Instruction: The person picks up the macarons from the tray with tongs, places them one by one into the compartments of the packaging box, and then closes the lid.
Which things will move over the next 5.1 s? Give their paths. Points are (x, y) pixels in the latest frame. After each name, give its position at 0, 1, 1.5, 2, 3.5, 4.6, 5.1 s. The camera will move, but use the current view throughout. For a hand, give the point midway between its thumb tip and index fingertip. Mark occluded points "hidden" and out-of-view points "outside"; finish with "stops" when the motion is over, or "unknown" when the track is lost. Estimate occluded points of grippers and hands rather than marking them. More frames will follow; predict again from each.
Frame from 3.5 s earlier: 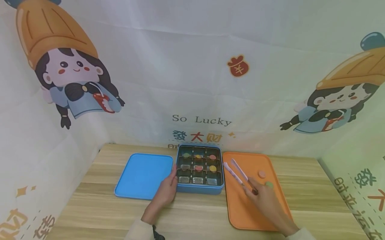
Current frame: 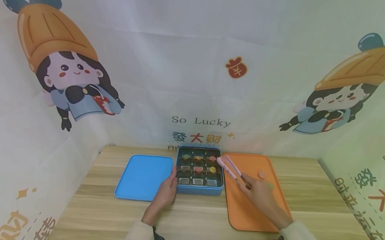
pink tongs: (233, 171) (212, 171) (204, 172) (198, 172) (205, 171) (240, 170) (251, 176)
pink macaron: (223, 160) (202, 161) (194, 163) (188, 164) (185, 170) stops
right hand: (231, 177) (212, 175) (204, 174) (199, 174) (206, 174) (237, 176) (247, 179)

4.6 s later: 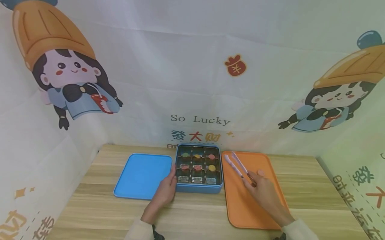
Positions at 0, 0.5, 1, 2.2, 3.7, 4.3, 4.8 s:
pink tongs: (239, 168) (250, 174) (263, 180) (261, 181) (235, 183) (228, 186) (227, 188)
pink macaron: (260, 173) (260, 173) (260, 173) (255, 172) (223, 172) (216, 176) (215, 179)
right hand: (236, 174) (246, 177) (256, 185) (254, 185) (233, 186) (228, 189) (226, 190)

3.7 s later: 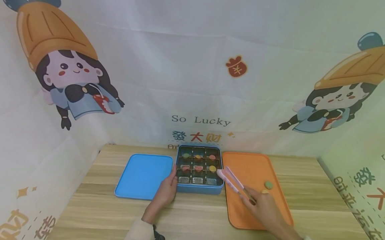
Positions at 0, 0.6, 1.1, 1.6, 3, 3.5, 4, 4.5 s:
pink tongs: (235, 183) (229, 187) (227, 189) (227, 189) (267, 198) (278, 203) (278, 204) (270, 200)
pink macaron: (224, 173) (217, 177) (215, 179) (212, 182) stops
yellow macaron: (265, 193) (265, 193) (265, 193) (265, 193) (265, 193) (265, 193) (266, 193) (258, 188)
right hand: (233, 187) (228, 190) (226, 191) (227, 192) (264, 201) (276, 207) (275, 209) (267, 204)

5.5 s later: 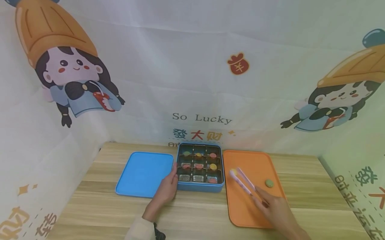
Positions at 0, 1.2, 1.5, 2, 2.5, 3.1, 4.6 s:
pink tongs: (246, 183) (224, 181) (221, 182) (216, 182) (214, 182) (215, 182) (265, 183)
yellow macaron: (235, 172) (213, 170) (209, 172) (204, 173) (199, 176) stops
right hand: (245, 189) (226, 185) (223, 185) (218, 185) (216, 186) (218, 185) (262, 188)

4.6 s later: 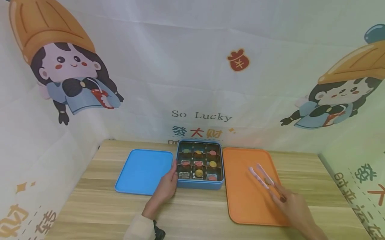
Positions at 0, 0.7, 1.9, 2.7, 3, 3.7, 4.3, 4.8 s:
pink tongs: (265, 180) (278, 188) (263, 181) (244, 175) (236, 172) (209, 172) (199, 175) (197, 175)
green macaron: (268, 181) (269, 179) (254, 171) (234, 164) (226, 162) (200, 164) (189, 167) (187, 167)
right hand: (261, 185) (272, 190) (260, 186) (242, 179) (235, 176) (213, 177) (201, 178) (200, 179)

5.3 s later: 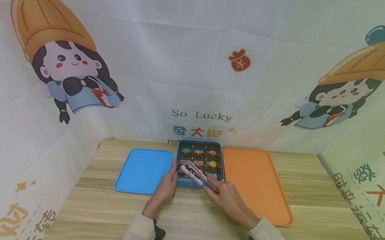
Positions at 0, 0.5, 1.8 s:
pink tongs: (196, 175) (203, 173) (252, 184)
right hand: (200, 178) (206, 177) (248, 187)

